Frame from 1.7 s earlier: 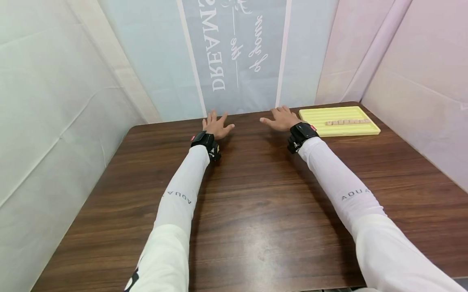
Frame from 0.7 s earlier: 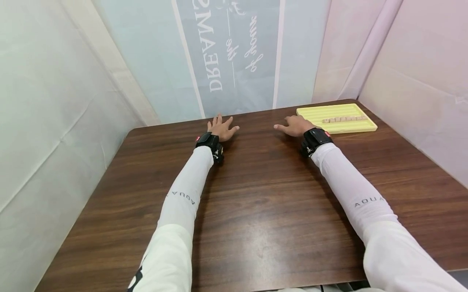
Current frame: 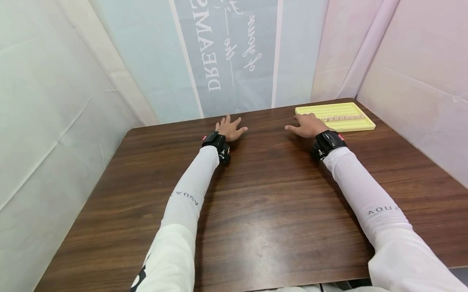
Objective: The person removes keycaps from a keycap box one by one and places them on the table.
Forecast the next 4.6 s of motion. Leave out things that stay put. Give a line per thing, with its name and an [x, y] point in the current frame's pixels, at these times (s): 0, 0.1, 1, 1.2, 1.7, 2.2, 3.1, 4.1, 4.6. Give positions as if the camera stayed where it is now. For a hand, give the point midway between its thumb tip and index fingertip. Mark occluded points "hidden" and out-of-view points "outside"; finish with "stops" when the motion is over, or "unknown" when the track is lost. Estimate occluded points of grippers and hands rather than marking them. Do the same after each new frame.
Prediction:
right hand: [294, 121] [296, 122] [314, 122] [314, 121] [325, 118] [331, 121] [351, 121] [373, 122] [372, 120]

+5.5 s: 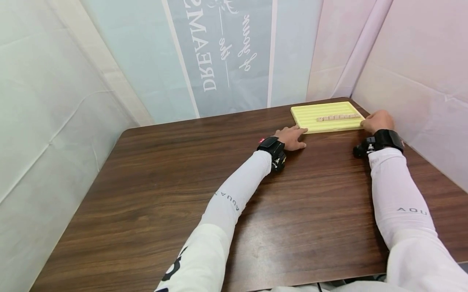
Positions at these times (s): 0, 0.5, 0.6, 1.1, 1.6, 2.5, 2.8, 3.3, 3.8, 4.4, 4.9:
yellow keycap tray: [329, 116] [328, 116] [328, 116] [327, 117] [326, 117] [320, 119] [318, 119] [315, 120] [311, 121] [306, 122] [301, 123]
left hand: [313, 137] [313, 136] [313, 136] [312, 136] [310, 136] [304, 136] [302, 136] [299, 136] [295, 137] [290, 138] [284, 139]
right hand: [372, 122] [370, 122] [370, 123] [366, 123] [368, 122] [363, 124] [362, 124] [358, 123] [353, 125] [348, 126] [344, 127]

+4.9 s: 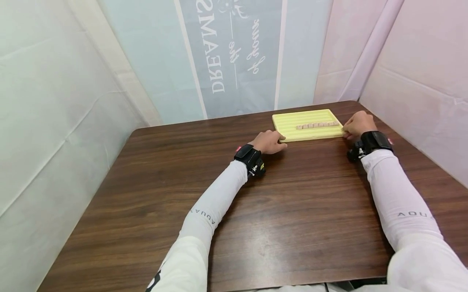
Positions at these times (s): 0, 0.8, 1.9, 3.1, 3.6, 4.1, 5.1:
yellow keycap tray: [309, 125] [302, 126] [293, 128] [283, 131] [278, 133] [277, 132] [269, 138]
left hand: [292, 141] [283, 143] [274, 145] [263, 150] [259, 152] [256, 152] [247, 158]
right hand: [351, 130] [343, 131] [334, 132] [323, 134] [320, 137] [317, 137] [309, 143]

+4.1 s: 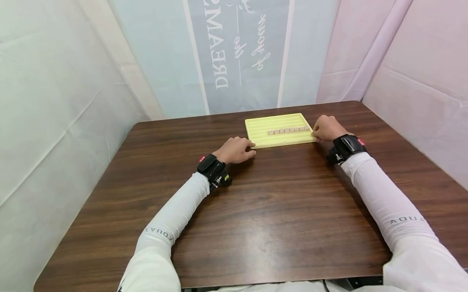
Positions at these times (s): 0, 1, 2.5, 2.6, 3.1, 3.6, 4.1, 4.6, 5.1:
yellow keycap tray: [280, 130] [273, 135] [262, 142] stops
left hand: [259, 149] [250, 154] [237, 167] [237, 167] [234, 166] [235, 159] [228, 143] [224, 138] [230, 132]
right hand: [320, 135] [312, 142] [302, 148] stops

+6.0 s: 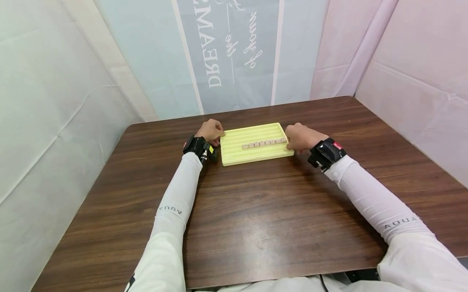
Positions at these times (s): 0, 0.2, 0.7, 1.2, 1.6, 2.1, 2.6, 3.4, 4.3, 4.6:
right hand: [293, 146] [293, 146] [292, 146] [293, 147] [288, 139] [285, 140] [285, 139] [285, 139] [286, 136] [285, 134]

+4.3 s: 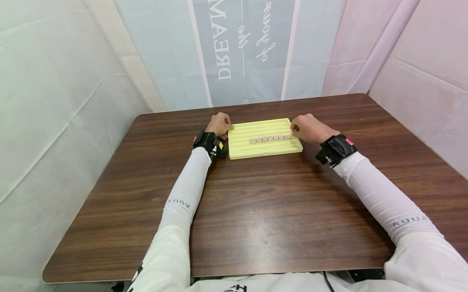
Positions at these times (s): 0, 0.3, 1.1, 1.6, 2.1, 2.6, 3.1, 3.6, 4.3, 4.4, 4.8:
pale pink keycap: [294, 132] [292, 131] [282, 132] [267, 133] [253, 136] [238, 144] [237, 148] [233, 154] [233, 159] stops
right hand: [297, 132] [296, 130] [282, 132] [269, 134] [253, 138] [241, 145] [239, 149] [237, 156] [236, 161] stops

